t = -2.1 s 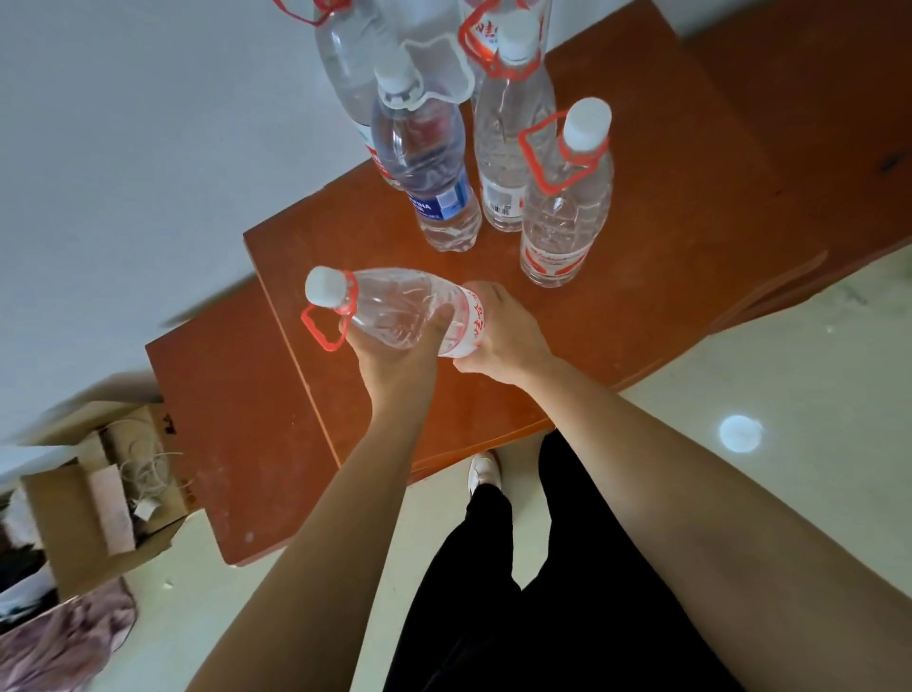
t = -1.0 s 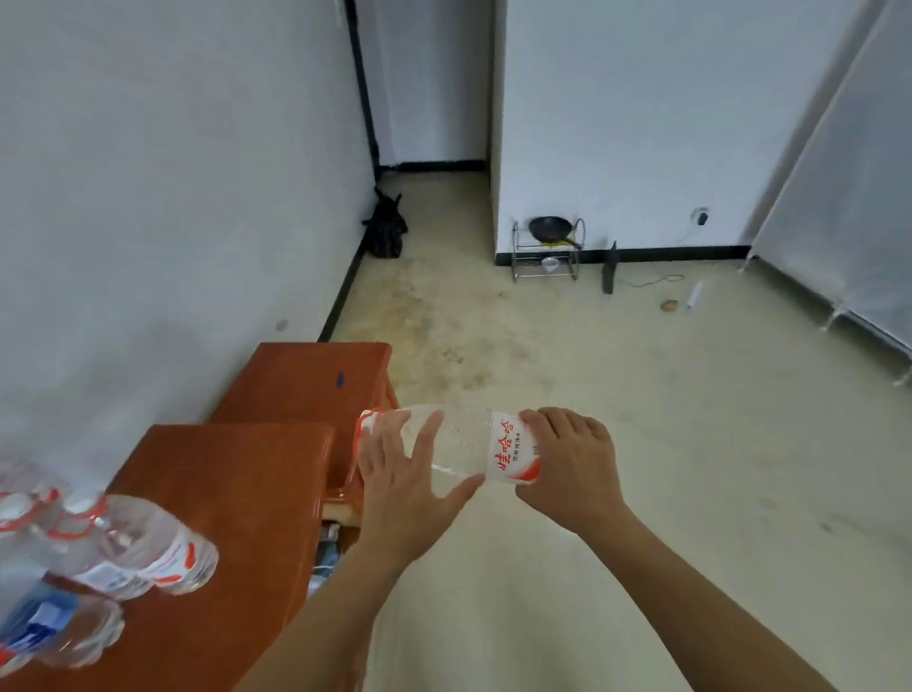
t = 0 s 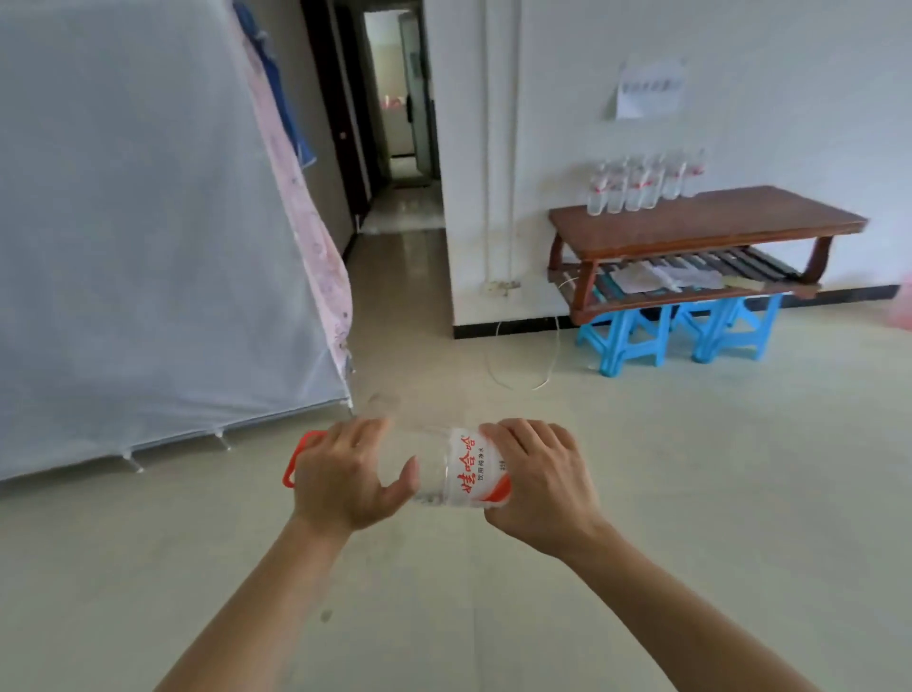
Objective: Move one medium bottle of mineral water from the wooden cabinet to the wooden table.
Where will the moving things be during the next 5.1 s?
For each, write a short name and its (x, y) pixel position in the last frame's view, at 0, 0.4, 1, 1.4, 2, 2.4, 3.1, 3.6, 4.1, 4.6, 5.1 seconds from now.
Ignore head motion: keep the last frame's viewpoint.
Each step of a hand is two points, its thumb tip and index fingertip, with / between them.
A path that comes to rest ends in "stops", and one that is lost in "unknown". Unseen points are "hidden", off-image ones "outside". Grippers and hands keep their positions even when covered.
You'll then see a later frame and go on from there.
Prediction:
clear water bottle with white cap and red handle: (423, 465) (606, 343) (656, 237) (693, 206) (753, 179) (726, 178) (704, 182) (706, 173) stops
left hand: (411, 445)/(385, 428) (614, 312)/(590, 298) (665, 198)/(648, 207) (698, 166)/(690, 176) (759, 145)/(752, 150) (732, 147)/(723, 156) (703, 155)/(690, 163) (726, 153)/(707, 152) (714, 164)/(697, 158) (716, 147)/(699, 147) (747, 141)/(726, 138)
right hand: (490, 507)/(484, 436) (643, 380)/(666, 331) (680, 258)/(700, 221) (707, 224)/(729, 193) (765, 189)/(781, 168) (738, 179)/(742, 168) (713, 184)/(714, 176) (704, 182)/(711, 177) (713, 181)/(720, 177) (743, 150)/(743, 150) (754, 146)/(743, 144)

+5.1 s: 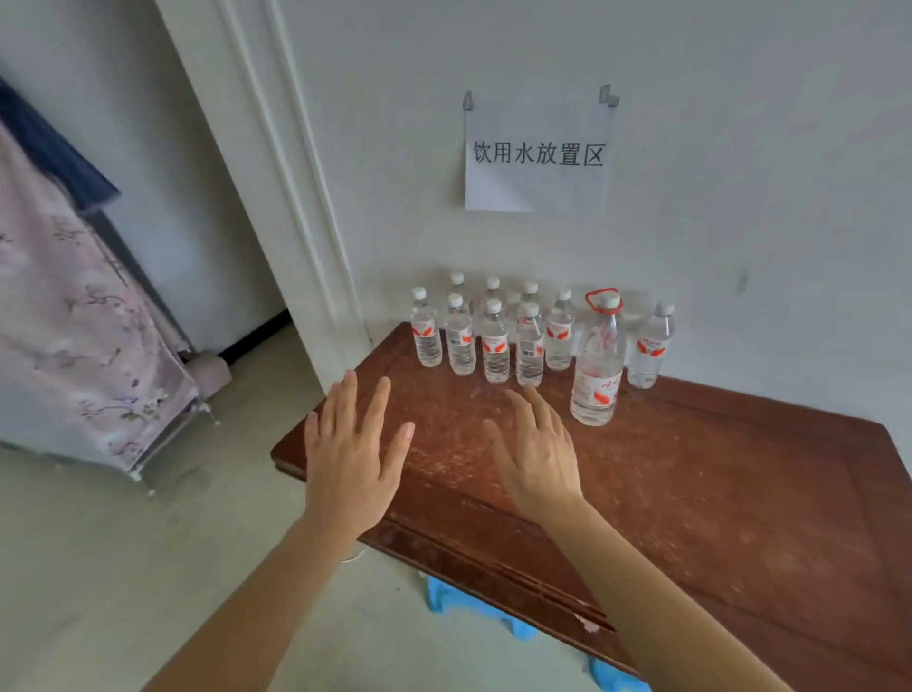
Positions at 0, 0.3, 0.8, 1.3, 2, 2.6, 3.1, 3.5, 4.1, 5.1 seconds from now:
left hand: (406, 424)/(383, 386) (89, 549)/(67, 483) unknown
right hand: (490, 421)/(509, 392) (253, 505)/(291, 446) outside unknown

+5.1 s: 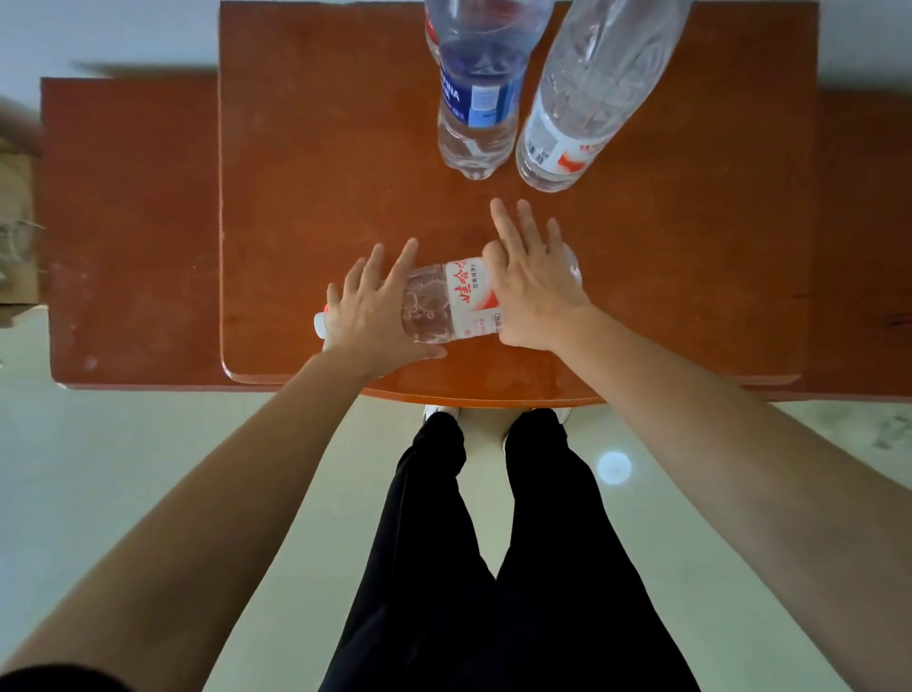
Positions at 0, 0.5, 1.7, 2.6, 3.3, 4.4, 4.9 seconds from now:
clear water bottle with white cap and red handle: (449, 300) (453, 306) outside outside outside outside outside
left hand: (452, 350)/(410, 239) (449, 350)/(429, 250) outside outside outside outside outside
right hand: (500, 327)/(487, 249) (494, 348)/(480, 234) outside outside outside outside outside

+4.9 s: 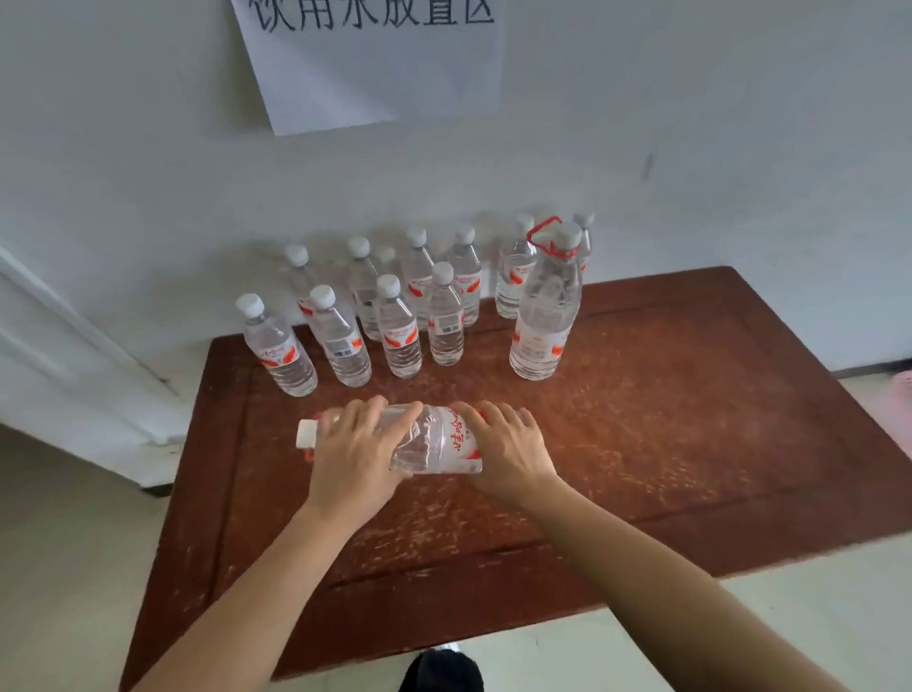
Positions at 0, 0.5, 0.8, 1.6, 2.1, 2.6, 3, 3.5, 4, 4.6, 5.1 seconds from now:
clear water bottle with white cap and red handle: (425, 439) (427, 346) (457, 334) (505, 333) (503, 344) hidden hidden hidden hidden hidden hidden
left hand: (401, 484)/(409, 411) (408, 348)/(442, 320) (447, 329)/(477, 315) (528, 312)/(491, 281) (297, 647)/(236, 656) unknown
right hand: (458, 466)/(457, 399) (433, 384)/(461, 335) (450, 380)/(487, 334) (522, 414)/(524, 382) (396, 533)/(373, 491) unknown

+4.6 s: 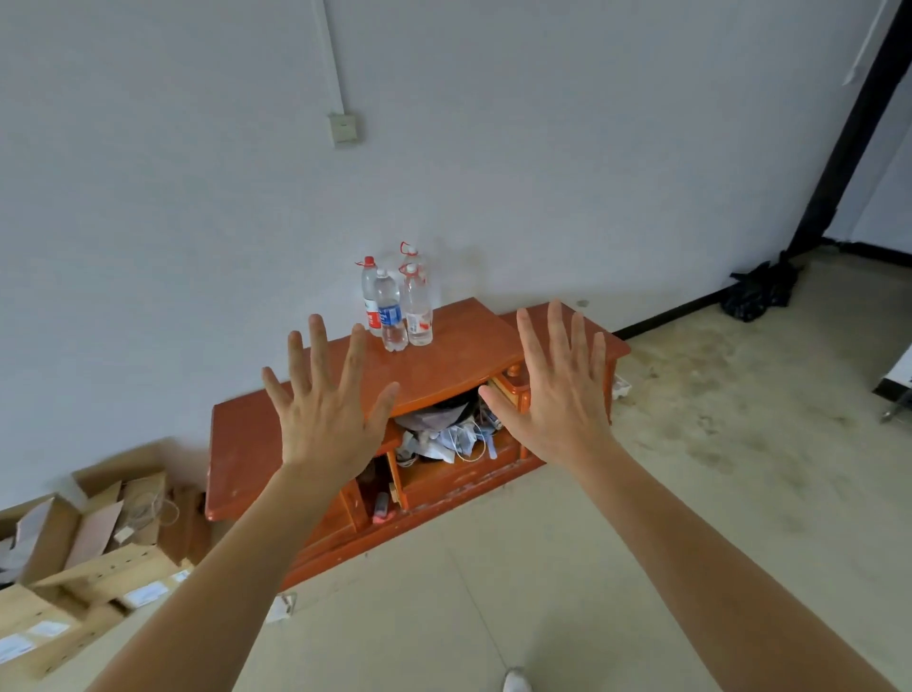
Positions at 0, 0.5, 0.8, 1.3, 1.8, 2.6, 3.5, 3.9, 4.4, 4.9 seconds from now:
clear water bottle with white cap and red handle: (416, 307) (416, 307) (416, 307) (416, 307) (419, 302) (410, 341) (409, 380) (419, 385) (473, 414) (691, 434)
left hand: (391, 381)/(354, 325) (403, 254)/(376, 230) (393, 246)/(374, 227) (410, 245)/(397, 233) (421, 270)/(413, 266) (383, 308)/(380, 307) (410, 368)/(391, 353) (414, 377)/(402, 359) (461, 397)/(470, 377) (641, 426)/(682, 384)
right hand: (483, 385)/(525, 311) (455, 268)/(478, 229) (432, 253)/(451, 224) (433, 263)/(453, 239) (422, 305)/(431, 287) (417, 343)/(421, 327) (420, 370)/(405, 346) (430, 372)/(419, 356) (479, 408)/(486, 385) (681, 453)/(717, 401)

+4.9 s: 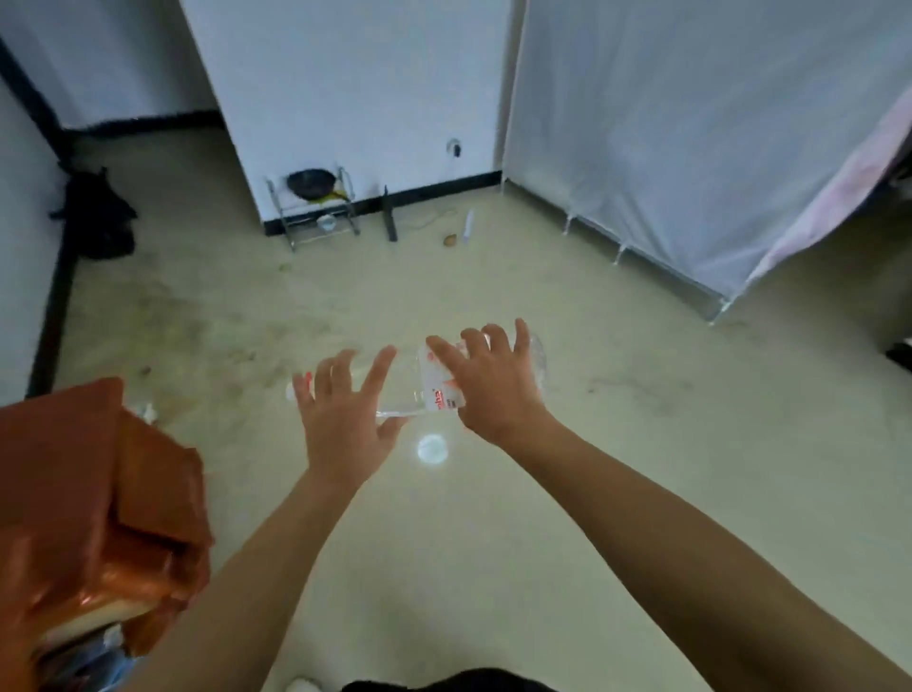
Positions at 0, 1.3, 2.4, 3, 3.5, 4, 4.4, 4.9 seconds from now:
clear water bottle with white cap and red handle: (420, 380) outside outside outside outside outside outside outside
left hand: (401, 425)/(383, 354) outside outside outside outside outside outside outside
right hand: (462, 401)/(433, 337) outside outside outside outside outside outside outside

